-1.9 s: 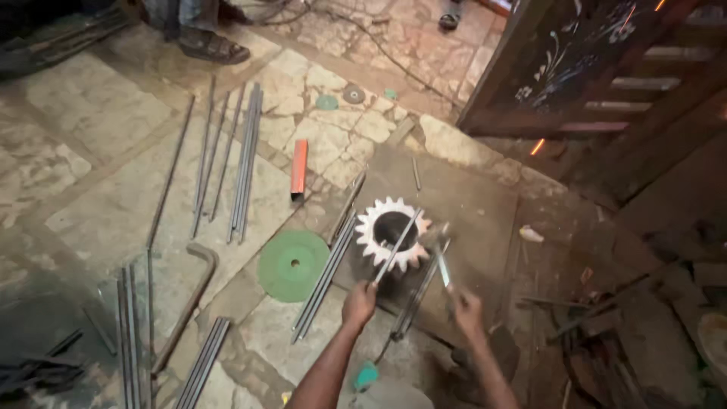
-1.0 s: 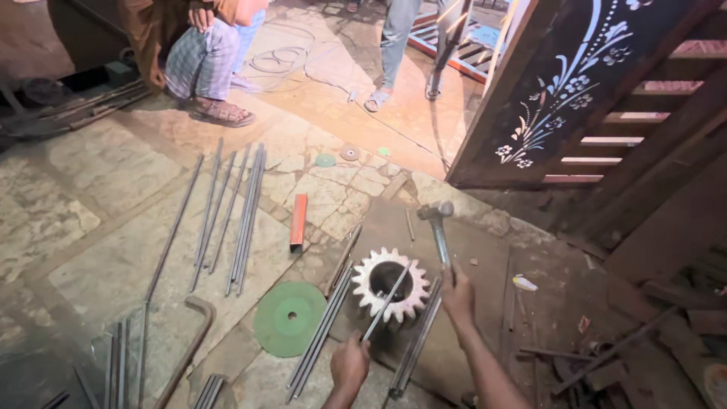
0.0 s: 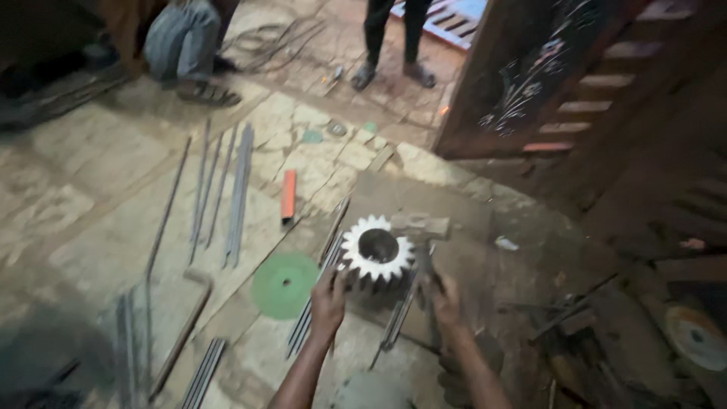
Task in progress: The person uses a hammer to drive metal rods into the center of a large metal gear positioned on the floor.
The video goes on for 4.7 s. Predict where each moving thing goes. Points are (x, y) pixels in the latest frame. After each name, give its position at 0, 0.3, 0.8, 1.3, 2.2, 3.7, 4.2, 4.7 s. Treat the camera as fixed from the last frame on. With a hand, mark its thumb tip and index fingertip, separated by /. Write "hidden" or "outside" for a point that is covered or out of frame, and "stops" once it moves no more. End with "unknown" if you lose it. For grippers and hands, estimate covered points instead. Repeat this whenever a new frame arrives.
metal-handled hammer: (426, 267) (442, 265) (411, 252) (443, 290) (461, 316) (462, 321) (465, 319) (454, 329)
thin steel rod: (338, 273) (345, 280) (347, 284) (355, 297) (337, 300) stops
left hand: (344, 271)/(344, 270) (361, 275)/(354, 268) (359, 280)/(351, 273) (340, 328)/(336, 327) (299, 342)/(286, 328) (334, 332)/(323, 322) (360, 333)/(350, 326) (370, 346)/(360, 341)
right hand: (429, 282)/(428, 274) (434, 278)/(429, 262) (408, 269)/(408, 265) (441, 295)/(442, 299) (452, 323)/(464, 325) (459, 321)/(465, 322) (461, 318)/(464, 319) (450, 332)/(457, 334)

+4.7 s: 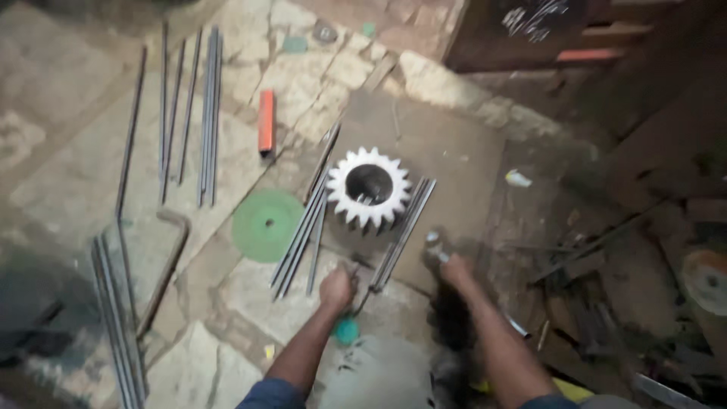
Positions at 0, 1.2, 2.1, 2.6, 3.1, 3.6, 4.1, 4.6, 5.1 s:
metal-handled hammer: (445, 258) (455, 252) (450, 243) (445, 230) (449, 248) (447, 247) (449, 247) (450, 242) (403, 221)
bundle of steel rods: hidden (308, 327) (329, 312) stops
thin steel rod: hidden hidden (368, 168) (360, 166) (368, 186) (368, 184) stops
left hand: (355, 278)/(345, 272) (286, 360)/(284, 356) (346, 228)/(340, 230) (332, 233)/(328, 237) (347, 250)/(342, 249) (346, 248)/(339, 249) (346, 248)/(342, 247) (349, 245)/(344, 247) (359, 243)/(350, 240)
right hand: (441, 262)/(447, 263) (447, 258)/(456, 256) (441, 254)/(447, 254) (441, 243)/(447, 243) (440, 245)/(447, 244) (441, 249)/(451, 245) (440, 251)/(453, 252) (441, 243)/(451, 237) (399, 229)/(405, 212)

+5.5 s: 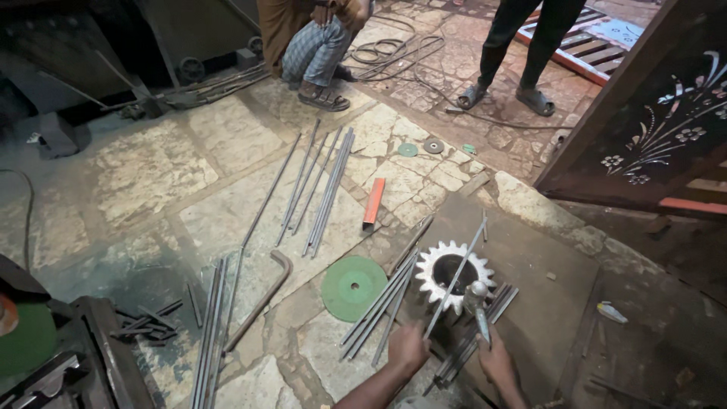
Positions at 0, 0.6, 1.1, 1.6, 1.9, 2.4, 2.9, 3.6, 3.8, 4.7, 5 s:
thin steel rod: (456, 279) (455, 268) (451, 273) (454, 276) (454, 275) (455, 277) (456, 277) (455, 277) (455, 297) (436, 294) (431, 313)
left hand: (426, 340)/(420, 331) (433, 343)/(429, 329) (423, 349)/(425, 336) (431, 350)/(428, 336) (427, 346)/(430, 335) (440, 346)/(427, 337) (439, 342)/(429, 339) (440, 342)/(437, 327) (452, 336)/(451, 321) (416, 328)/(415, 345) (405, 360)/(402, 372)
right hand: (477, 331)/(484, 317) (478, 329)/(485, 316) (474, 330)/(480, 321) (478, 334)/(484, 320) (477, 333)/(483, 325) (475, 331)/(482, 320) (476, 330)/(484, 319) (477, 332)/(483, 323) (478, 330)/(484, 319) (478, 329)/(483, 322) (490, 340)/(493, 337)

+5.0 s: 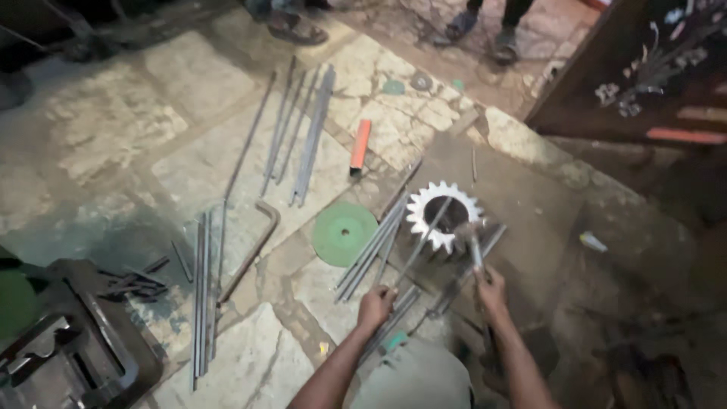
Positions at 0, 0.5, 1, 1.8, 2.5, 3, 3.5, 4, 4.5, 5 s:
metal-handled hammer: (477, 261) (491, 232) (457, 238) (459, 257) stops
thin steel rod: (419, 247) (401, 274) (390, 281) (428, 214) (427, 219) (431, 210) stops
left hand: (394, 291)/(391, 302) (359, 324)/(355, 320) (354, 327)/(355, 331) (411, 269)/(412, 273) (401, 280)/(406, 283) (410, 267)/(415, 269) (408, 261)/(411, 266) (406, 262)/(409, 267) (407, 264)/(405, 257) (406, 263)/(402, 257)
right hand: (476, 269)/(478, 266) (483, 239)/(484, 230) (458, 246)/(466, 234) (457, 268)/(466, 256) stops

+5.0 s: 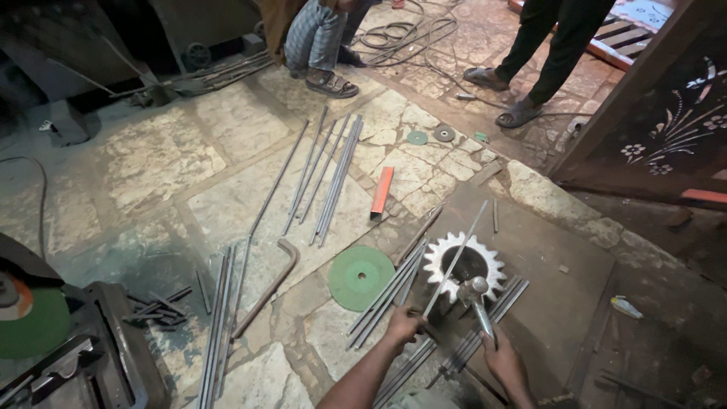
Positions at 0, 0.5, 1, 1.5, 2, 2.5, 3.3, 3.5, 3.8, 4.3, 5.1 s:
left hand: (426, 318)/(422, 311) (427, 316)/(426, 317) (428, 324)/(428, 327) (420, 322)/(422, 319) (421, 317)/(420, 310) (422, 317)/(422, 318) (423, 317)/(422, 320) (424, 317)/(423, 320) (424, 318)/(425, 322) (426, 317)/(429, 320) (441, 304)/(440, 302)

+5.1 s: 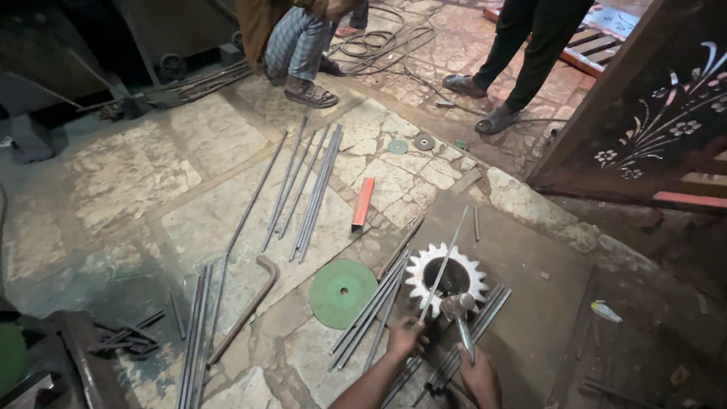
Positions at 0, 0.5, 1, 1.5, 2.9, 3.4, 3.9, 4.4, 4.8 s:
metal-handled hammer: (465, 334) (463, 334) (459, 333) (462, 333) (470, 343) (477, 350) (479, 354) (479, 345) (483, 340)
thin steel rod: (443, 266) (449, 257) (450, 270) (450, 270) (450, 270) (467, 262) (475, 236) (471, 236) (446, 269)
left hand: (424, 320)/(422, 318) (436, 306)/(416, 275) (318, 201)/(377, 146) (309, 261)/(386, 143) (426, 295)/(415, 286) (466, 278)/(478, 288) (473, 254)/(487, 264) (471, 256)/(482, 270) (422, 311)/(427, 328)
right hand: (459, 343)/(463, 345) (459, 341)/(465, 340) (458, 347)/(463, 346) (459, 342)/(464, 345) (467, 355)/(475, 358) (474, 360)/(478, 362) (477, 364)/(483, 363) (477, 358)/(482, 359) (481, 355)/(482, 361)

